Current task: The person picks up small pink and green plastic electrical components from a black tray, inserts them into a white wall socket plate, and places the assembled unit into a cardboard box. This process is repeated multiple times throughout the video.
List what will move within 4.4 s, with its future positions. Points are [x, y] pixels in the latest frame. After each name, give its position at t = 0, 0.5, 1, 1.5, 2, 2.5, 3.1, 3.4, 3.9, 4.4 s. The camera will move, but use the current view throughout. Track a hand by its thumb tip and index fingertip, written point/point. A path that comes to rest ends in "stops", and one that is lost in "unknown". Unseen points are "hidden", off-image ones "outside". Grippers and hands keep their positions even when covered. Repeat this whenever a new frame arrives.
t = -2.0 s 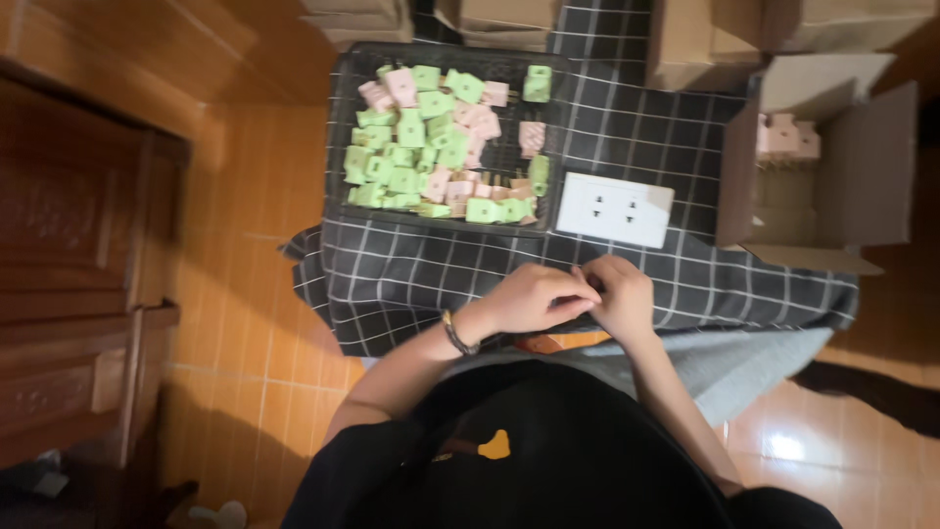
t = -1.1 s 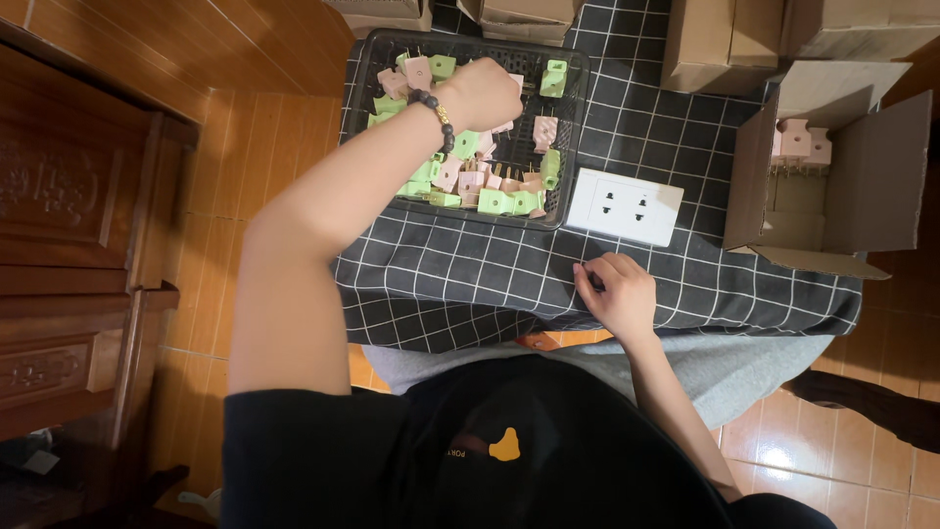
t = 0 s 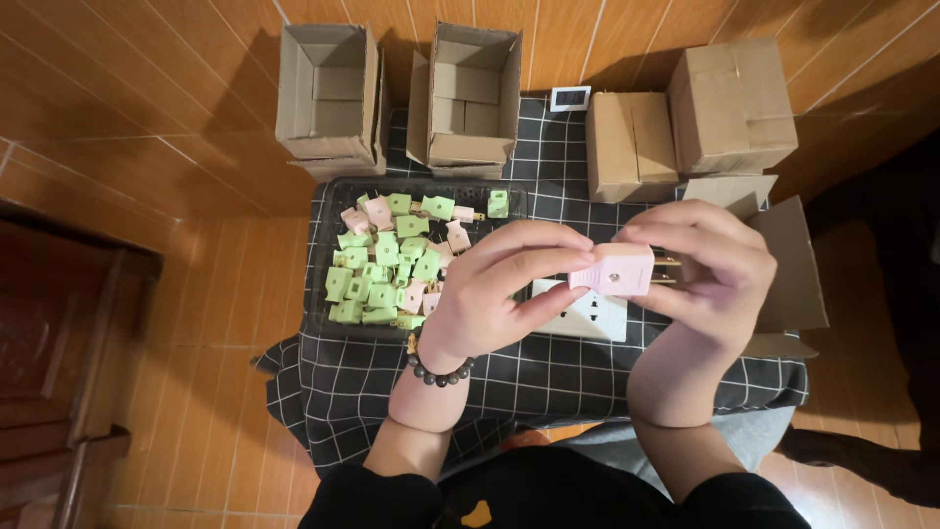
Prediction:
pink two-pin plug: [614, 270] [615, 246] [611, 247] [606, 238] [597, 241] [593, 239] [590, 251] [593, 243] stops
left hand: [584, 283]/[588, 258] [583, 251]/[591, 224] [584, 286]/[577, 232] [581, 273]/[573, 218] [589, 267]/[592, 221] [597, 266]/[589, 214] [603, 302]/[574, 228] [593, 261]/[582, 216] [586, 269]/[573, 210] [593, 257]/[580, 217]
right hand: [621, 280]/[633, 231] [631, 275]/[640, 236] [624, 283]/[632, 222] [617, 276]/[631, 221] [604, 254]/[604, 209] [612, 256]/[616, 195] [619, 289]/[618, 234] [619, 279]/[631, 242] [626, 276]/[636, 231] [614, 290]/[629, 249]

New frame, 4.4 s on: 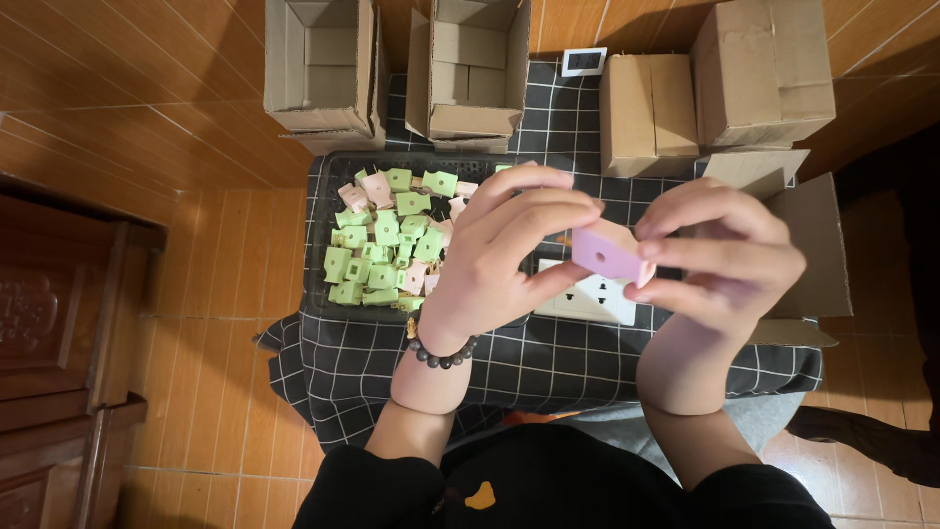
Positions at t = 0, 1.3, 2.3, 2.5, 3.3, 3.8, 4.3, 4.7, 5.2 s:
pink two-pin plug: [611, 254] [590, 257] [599, 271] [599, 271] [594, 261] [620, 277] [558, 270] [567, 272] [576, 276]
left hand: [604, 256]/[591, 213] [586, 260]/[586, 214] [609, 288]/[598, 233] [607, 285]/[600, 233] [572, 244]/[597, 221] [593, 315]/[601, 248] [547, 286]/[553, 259] [565, 282]/[555, 283] [570, 267]/[568, 275]
right hand: [627, 294]/[645, 249] [618, 319]/[675, 196] [587, 282]/[576, 221] [594, 277]/[582, 217] [582, 283]/[604, 224] [618, 300]/[650, 254] [587, 308]/[618, 259] [584, 318]/[617, 257] [584, 320]/[613, 258]

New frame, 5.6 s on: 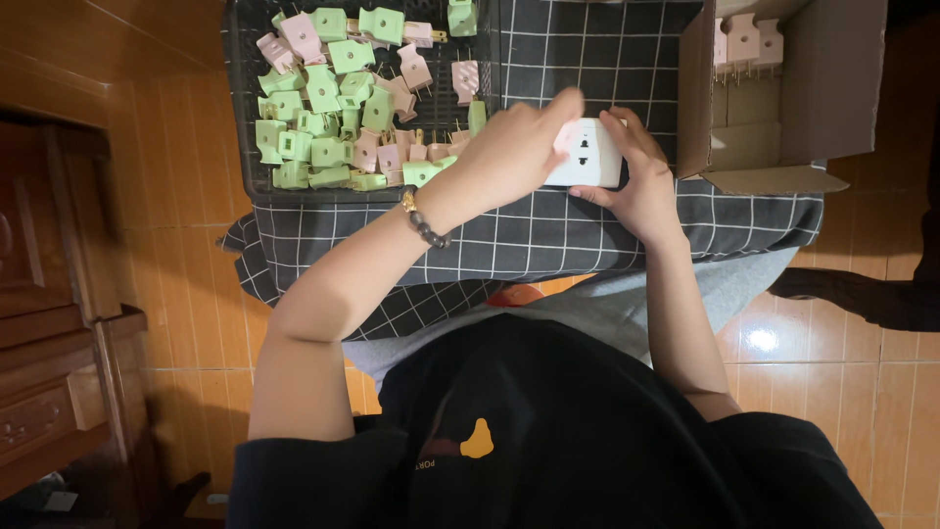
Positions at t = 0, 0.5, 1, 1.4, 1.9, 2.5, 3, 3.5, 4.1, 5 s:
pink two-pin plug: [564, 140] [574, 143] [584, 146] [591, 149] [539, 139] hidden hidden [566, 182] [852, 11] [795, 37]
left hand: [559, 153]/[569, 124] [592, 155]/[623, 120] [619, 200]/[603, 143] [591, 152]/[585, 139] [542, 146]/[552, 143] [555, 152]/[549, 138] [551, 145]/[549, 145] [564, 201]/[585, 163] [540, 273]/[545, 267] [533, 264]/[538, 260]
right hand: [570, 192]/[603, 117] [569, 188]/[609, 121] [571, 185]/[601, 116] [575, 178]/[604, 118] [571, 183]/[602, 115] [569, 180]/[599, 114] [567, 188]/[603, 116] [579, 203]/[619, 142] outside/[842, 49] [800, 67]/[810, 75]

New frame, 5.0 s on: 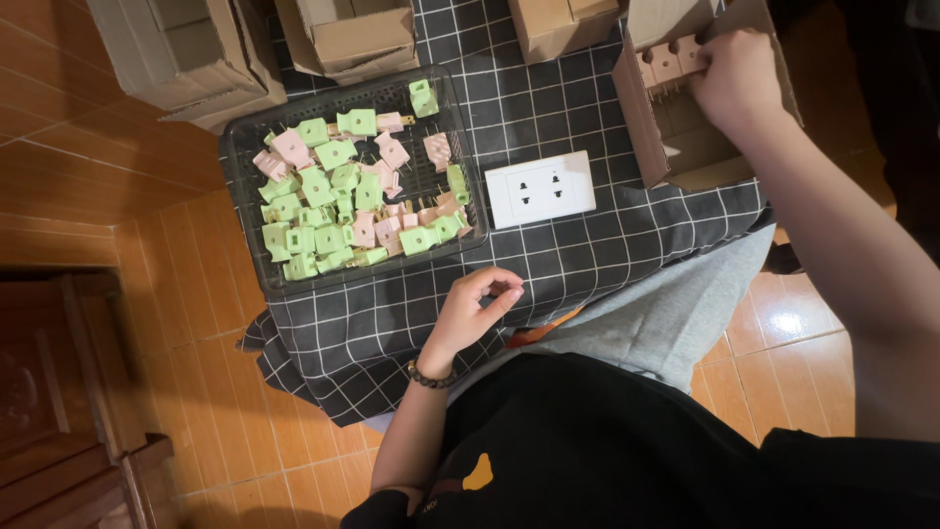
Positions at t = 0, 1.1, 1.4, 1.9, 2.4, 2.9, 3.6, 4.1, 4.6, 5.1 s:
pink two-pin plug: [689, 54] [676, 70] [676, 70] [676, 70] hidden hidden hidden hidden hidden hidden
pink two-pin plug: [392, 150] hidden hidden [416, 104] [519, 114] [499, 116] [510, 141] [520, 136] [522, 138] [521, 131]
left hand: [519, 292]/[523, 287] [394, 151]/[385, 140] [401, 180]/[388, 144] [443, 136]/[419, 88] [484, 165]/[452, 74] [453, 113]/[443, 61] [494, 129]/[465, 89] [485, 152]/[463, 88] [511, 141]/[481, 93] [474, 153]/[453, 98]
right hand: [702, 76]/[712, 80] [514, 282]/[510, 275] [510, 284]/[505, 279] [503, 228]/[500, 201] [540, 142]/[539, 61] [515, 148]/[524, 85] [535, 172]/[531, 122] [544, 176]/[547, 83] [531, 188]/[534, 106] [545, 159]/[553, 75]

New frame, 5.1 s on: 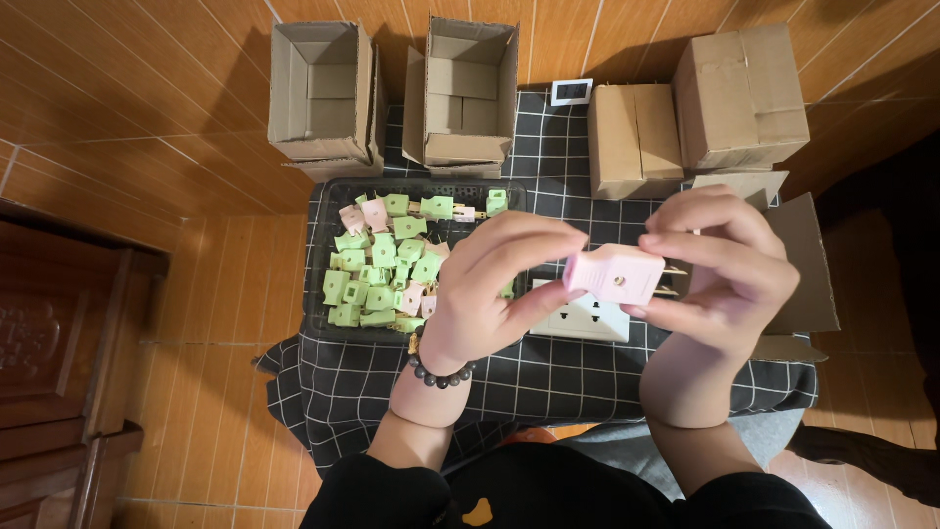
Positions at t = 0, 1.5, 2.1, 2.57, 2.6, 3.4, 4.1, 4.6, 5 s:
pink two-pin plug: [615, 275] [606, 260] [600, 252] [603, 268] [605, 266] [586, 261] [588, 256] [598, 269] [602, 268]
left hand: [579, 285]/[576, 243] [594, 287]/[574, 225] [574, 261]/[582, 222] [583, 307]/[564, 242] [583, 307]/[565, 241] [589, 301]/[568, 241] [580, 288]/[556, 233] [560, 266]/[576, 260] [573, 270]/[583, 239]
right hand: [628, 301]/[651, 240] [639, 282]/[646, 233] [628, 279]/[644, 236] [637, 289]/[639, 245] [638, 288]/[641, 244] [613, 258]/[610, 217] [614, 272]/[621, 242] [622, 276]/[641, 279] [624, 286]/[642, 265]

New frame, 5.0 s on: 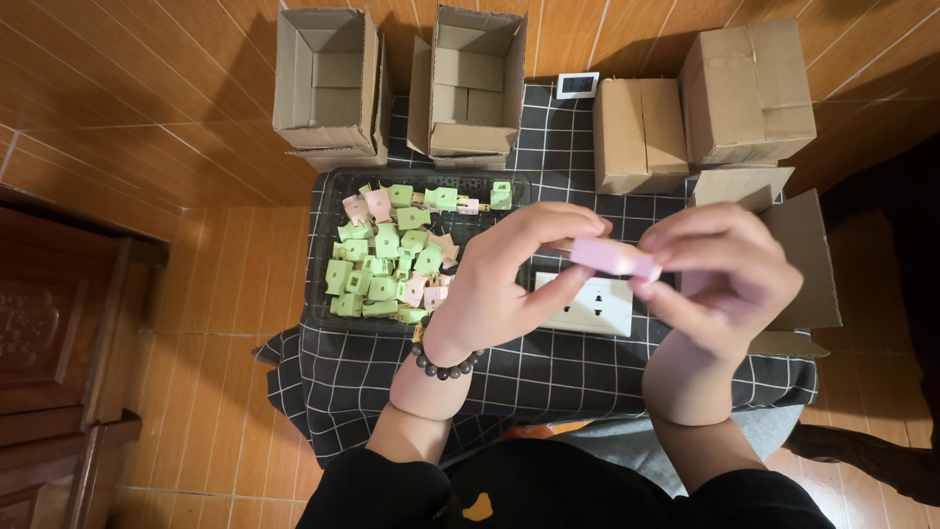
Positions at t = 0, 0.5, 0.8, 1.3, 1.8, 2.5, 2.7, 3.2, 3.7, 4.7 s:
pink two-pin plug: [614, 259] [622, 257] [624, 258] [590, 261] [566, 275] [604, 308] [605, 304] [606, 292] [572, 282] hidden
left hand: [584, 261]/[595, 229] [593, 260]/[603, 220] [588, 265]/[595, 226] [601, 293]/[586, 231] [585, 312]/[580, 242] [612, 313]/[595, 298] [616, 333]/[600, 306] [610, 289]/[598, 287] [557, 277]/[579, 275] [568, 295]/[588, 263]
right hand: [635, 278]/[653, 257] [616, 312]/[648, 257] [638, 297]/[650, 238] [614, 256]/[599, 218] [592, 316]/[595, 267] [581, 334]/[610, 261] [586, 337]/[609, 265] [586, 323]/[609, 269] stops

